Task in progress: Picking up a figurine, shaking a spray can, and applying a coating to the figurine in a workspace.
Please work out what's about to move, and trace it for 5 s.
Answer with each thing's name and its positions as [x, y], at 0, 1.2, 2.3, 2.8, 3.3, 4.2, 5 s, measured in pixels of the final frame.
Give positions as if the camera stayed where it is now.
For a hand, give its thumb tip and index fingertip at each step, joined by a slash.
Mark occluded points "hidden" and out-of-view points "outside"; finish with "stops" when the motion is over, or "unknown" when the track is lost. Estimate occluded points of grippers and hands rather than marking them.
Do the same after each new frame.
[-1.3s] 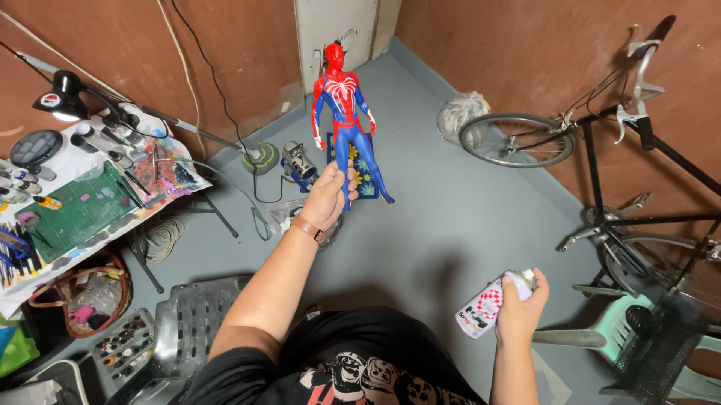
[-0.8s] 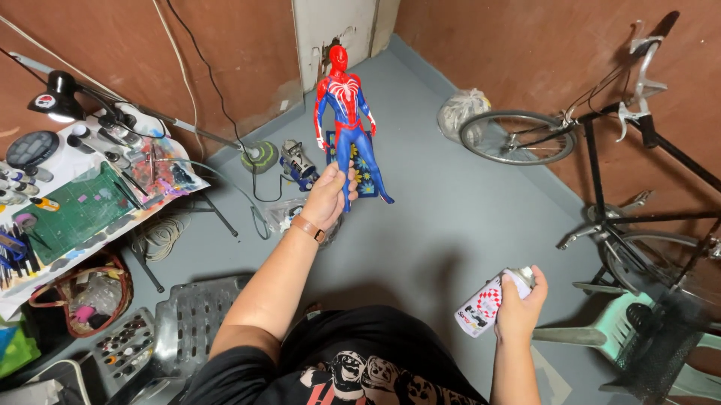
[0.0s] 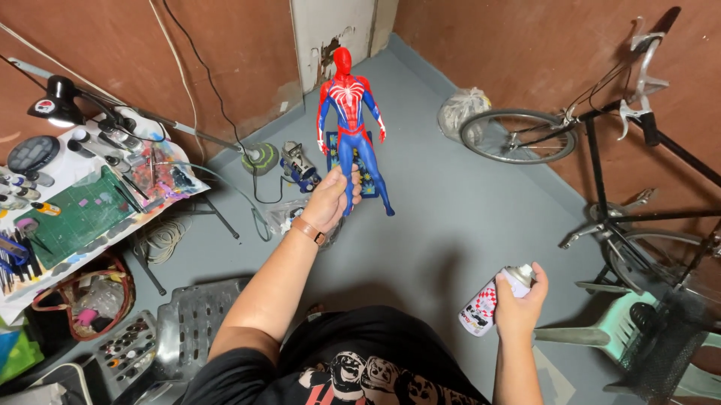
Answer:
red and blue Spider-Man figurine: [350, 129] [374, 150] [371, 133] [372, 133] [377, 132] [373, 130] [369, 128]
white spray can with red checkered label: [495, 300] [492, 293] [440, 204] [427, 194] [479, 174] [468, 216] [486, 257]
left hand: [346, 173]/[356, 167] [349, 181]/[357, 179] [339, 158]/[343, 150] [340, 157]/[344, 149] [345, 158]/[354, 154] [353, 163]/[363, 159] [357, 167]/[368, 165]
right hand: [506, 277]/[533, 266] [499, 267]/[526, 254] [423, 180]/[453, 152] [411, 175]/[435, 145] [467, 147]/[507, 121] [458, 192]/[492, 171] [496, 234]/[520, 217]

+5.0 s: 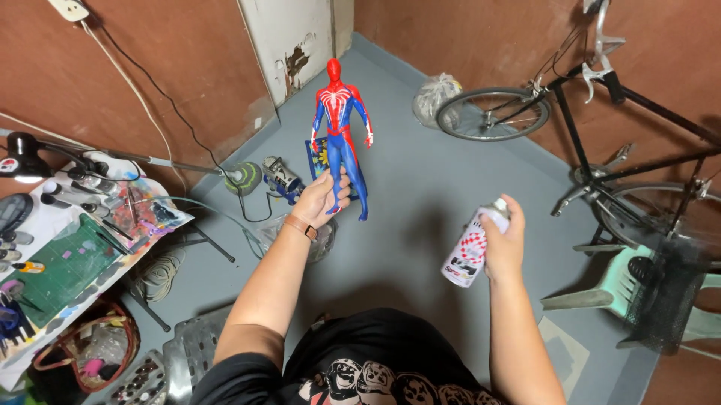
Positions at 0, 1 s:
red and blue Spider-Man figurine: [339, 134] [349, 148]
white spray can with red checkered label: [474, 243] [493, 281]
right hand: [479, 219]/[501, 199] [502, 253]/[523, 236]

